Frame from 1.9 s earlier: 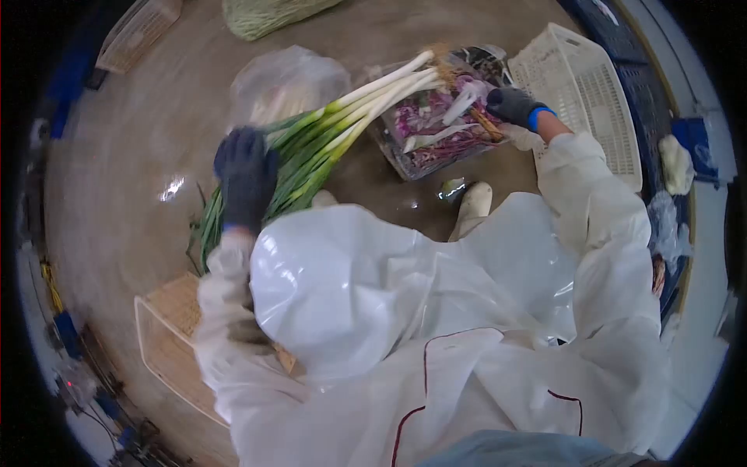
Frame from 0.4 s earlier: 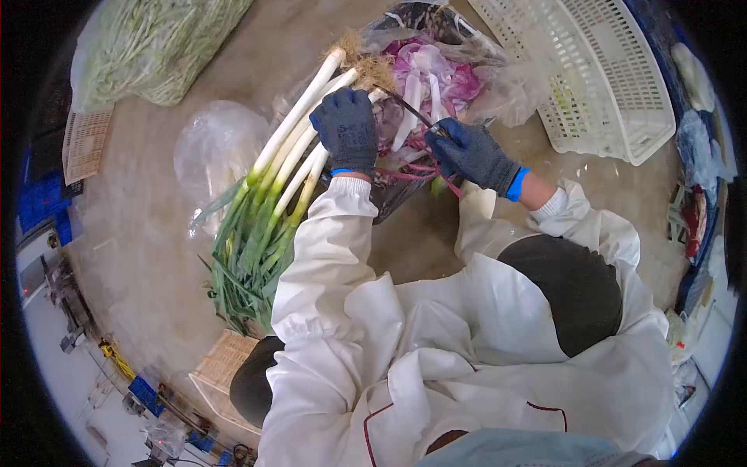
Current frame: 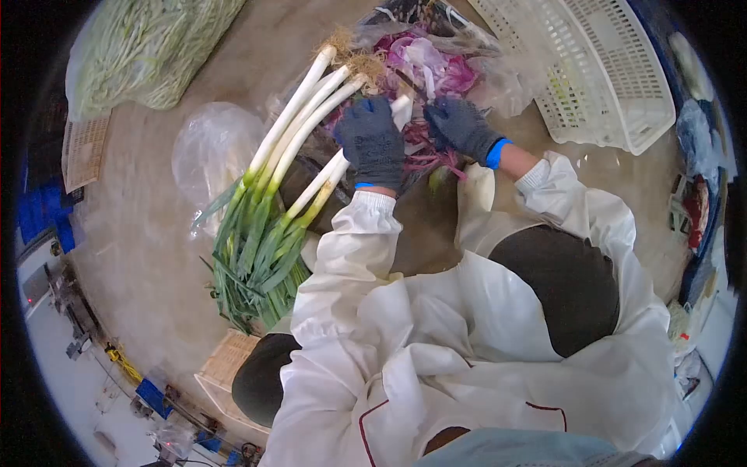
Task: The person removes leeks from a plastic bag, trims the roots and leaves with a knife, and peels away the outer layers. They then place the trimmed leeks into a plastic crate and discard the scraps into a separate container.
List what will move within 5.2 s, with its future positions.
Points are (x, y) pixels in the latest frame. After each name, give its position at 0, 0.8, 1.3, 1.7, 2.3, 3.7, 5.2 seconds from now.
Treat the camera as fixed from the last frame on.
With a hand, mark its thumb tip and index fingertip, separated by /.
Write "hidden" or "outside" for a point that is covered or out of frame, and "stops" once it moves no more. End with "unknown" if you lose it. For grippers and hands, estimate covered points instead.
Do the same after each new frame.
curved knife with wooden handle: (423, 96) (418, 109) (405, 114) (432, 97) (414, 91) (431, 93) (430, 74)
bunch of leeks: (284, 187) (279, 181) (283, 186) (275, 186) (279, 179) (293, 172) (306, 157)
left hand: (379, 114)/(374, 106) (346, 105)/(337, 93) (384, 118)/(374, 103) (334, 98)/(324, 84) (346, 86)/(344, 81) (372, 92)/(370, 75) (378, 89)/(361, 64)
right hand: (427, 118)/(436, 120) (426, 122)/(426, 132) (405, 126)/(411, 126) (434, 110)/(437, 122) (415, 109)/(416, 113) (435, 107)/(434, 116) (430, 92)/(436, 90)

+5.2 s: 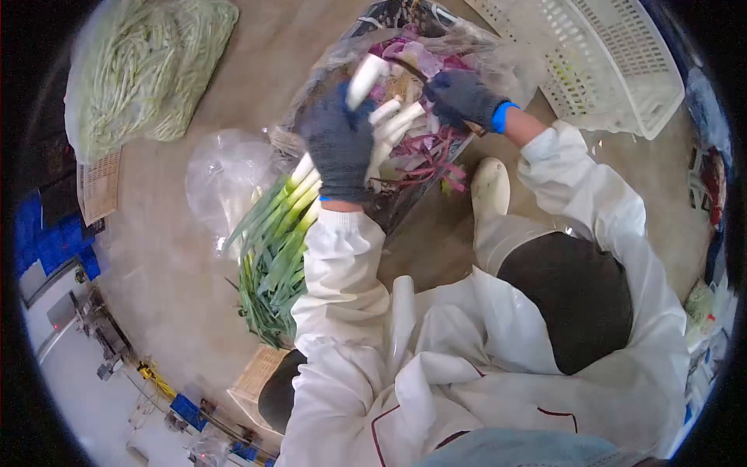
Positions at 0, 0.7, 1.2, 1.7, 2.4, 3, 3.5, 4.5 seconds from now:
curved knife with wooden handle: (425, 81) (454, 84) (481, 76) (549, 109) (428, 60) (419, 98) (421, 91) (425, 102)
bunch of leeks: (306, 187) (284, 207) hidden (342, 144) (346, 149) (362, 145) (350, 149) (351, 164)
left hand: (369, 107)/(347, 84) (291, 168)/(268, 132) unknown
right hand: (427, 99)/(434, 96) (450, 83)/(443, 95) (476, 87)/(463, 81) (547, 120)/(531, 108) (428, 80)/(424, 63) (424, 119)/(425, 112) (431, 111)/(421, 98) (431, 115)/(426, 114)

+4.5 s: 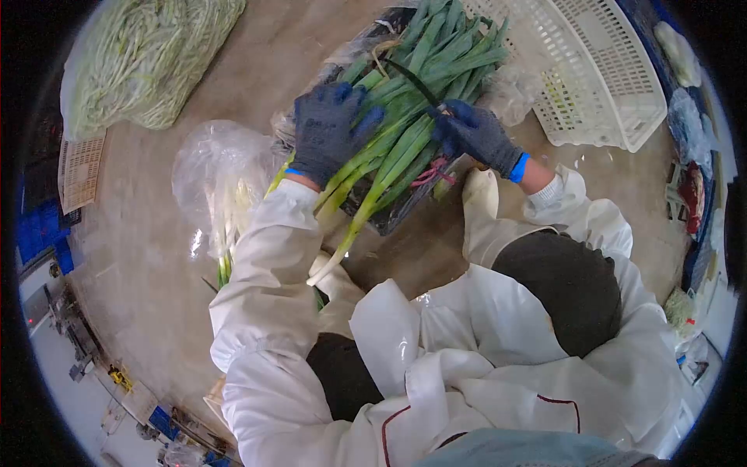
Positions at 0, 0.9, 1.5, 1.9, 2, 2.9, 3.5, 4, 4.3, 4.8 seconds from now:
curved knife with wooden handle: (437, 105) (425, 94) (444, 107) (447, 110) (449, 110) (439, 115) (450, 109) (453, 108) (434, 99) (455, 112)
bunch of leeks: (362, 158) (361, 153) (361, 155) (354, 162) (353, 161) (360, 157) (351, 158) stops
left hand: (375, 115)/(362, 89) (380, 96)/(367, 79) (369, 76)/(347, 49) (387, 133)/(376, 105) (384, 122)/(376, 106) (371, 91)/(358, 87) (391, 133)/(382, 106) (349, 92)/(358, 99) (384, 104)/(380, 100) (371, 68)/(351, 44)
right hand: (442, 118)/(435, 117) (434, 110)/(427, 102) (448, 118)/(439, 117) (455, 125)/(442, 112) (455, 126)/(441, 111) (441, 120)/(445, 120) (458, 124)/(447, 113) (460, 126)/(449, 108) (445, 118)/(439, 110) (460, 124)/(451, 122)

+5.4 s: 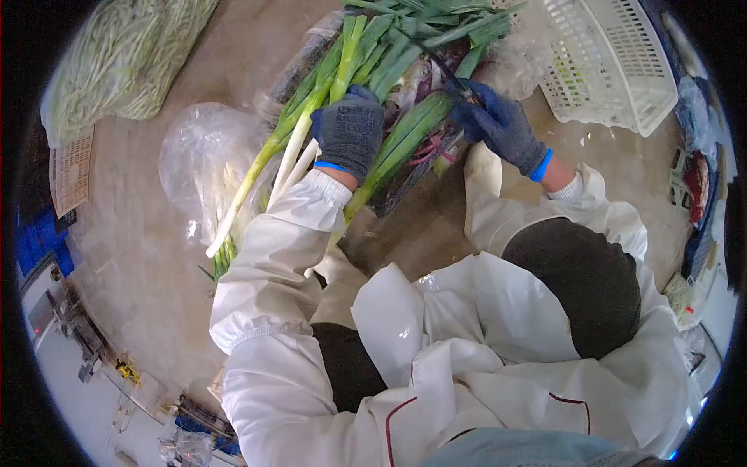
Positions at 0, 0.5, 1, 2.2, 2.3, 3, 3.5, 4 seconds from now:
curved knife with wooden handle: (458, 85) (456, 102) (468, 84) (475, 110) (480, 109) (465, 44) (478, 39) (507, 50)
bunch of leeks: (321, 140) (320, 132) (320, 131) (323, 143) (328, 143) (322, 134) (319, 110) (343, 67)
left hand: (370, 109)/(353, 101) (367, 69)/(354, 67) (435, 137)/(421, 95) (368, 80)/(349, 53) (364, 71)/(336, 40) (351, 133)/(329, 90) (326, 105)/(320, 69) (391, 49)/(385, 35)
right hand: (467, 103)/(455, 86) (460, 114)/(457, 103) (468, 96)/(454, 88) (478, 127)/(471, 114) (483, 127)/(477, 111) (492, 75)/(480, 40) (497, 72)/(493, 39) (509, 66)/(509, 47)

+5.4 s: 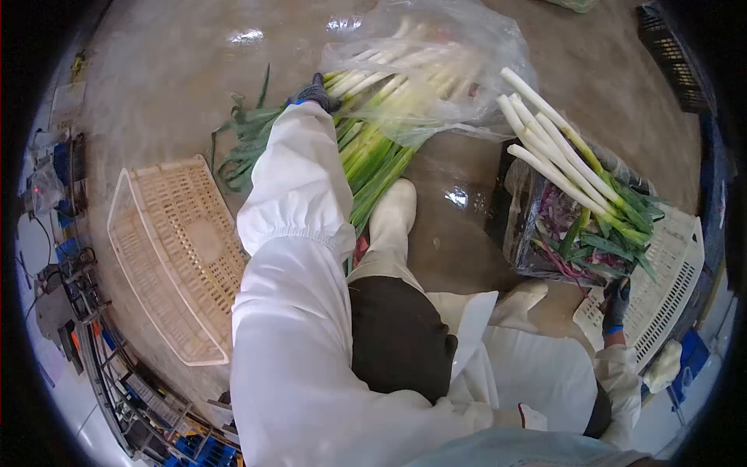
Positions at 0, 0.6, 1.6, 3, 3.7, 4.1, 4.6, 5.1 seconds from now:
curved knife with wooden handle: (619, 280) (617, 281) (619, 280) (619, 279) (622, 282) (626, 293) (630, 308) (626, 287)
bunch of leeks: (327, 91) (326, 89) (347, 140) (306, 82) (272, 196) (564, 213) (563, 222) (590, 235)
left hand: (339, 104)/(319, 78) (338, 92)/(336, 73) (364, 144)/(357, 123) (330, 89)/(313, 75) (303, 243)/(291, 224) (568, 242)/(587, 214) (568, 254)/(579, 229) (610, 271)/(612, 249)
right hand: (616, 281)/(619, 274) (614, 280)/(618, 277) (615, 276)/(619, 273) (614, 277)/(620, 270) (616, 280)/(622, 273) (623, 292)/(629, 282) (625, 316)/(625, 302) (622, 287)/(629, 278)

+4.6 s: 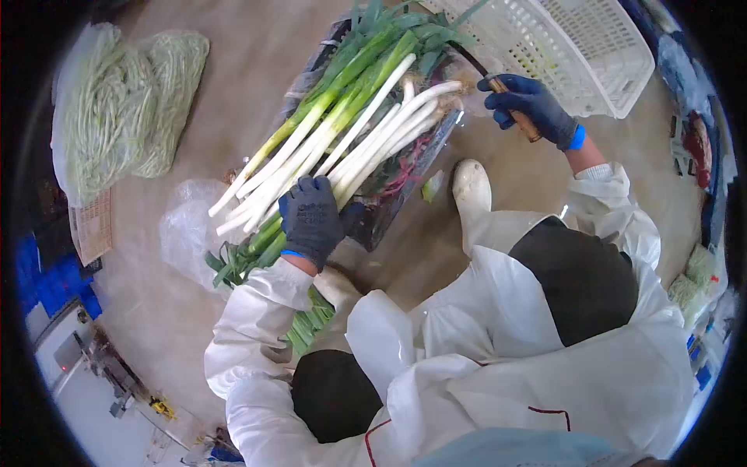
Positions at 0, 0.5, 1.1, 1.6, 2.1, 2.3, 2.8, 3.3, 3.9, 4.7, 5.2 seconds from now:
curved knife with wooden handle: (491, 82) (463, 78) (463, 79) (487, 112) (458, 108) (455, 104) (471, 115) (475, 107) (474, 119) (479, 113) (463, 103)
bunch of leeks: (335, 187) (353, 159) (363, 144) (352, 150) (361, 147) (365, 148) (365, 150) (356, 154) (353, 155) (358, 154) (362, 153)
left hand: (357, 201)/(327, 189) (405, 129)/(375, 124) (401, 106)/(394, 91) (414, 90)/(392, 74) (428, 91)/(410, 82) (436, 95)/(418, 84) (426, 79)/(410, 64) (425, 109)/(401, 95) (429, 113)/(398, 93) (431, 115)/(418, 102) (424, 128)/(414, 97)
right hand: (496, 99)/(483, 88) (456, 91)/(455, 68) (451, 94)/(440, 83) (483, 114)/(470, 118) (463, 126)/(462, 126) (459, 117)/(459, 116) (469, 123)/(469, 131) (473, 116)/(468, 125) (485, 138)/(483, 132) (484, 125)/(479, 132) (466, 111)/(466, 126)

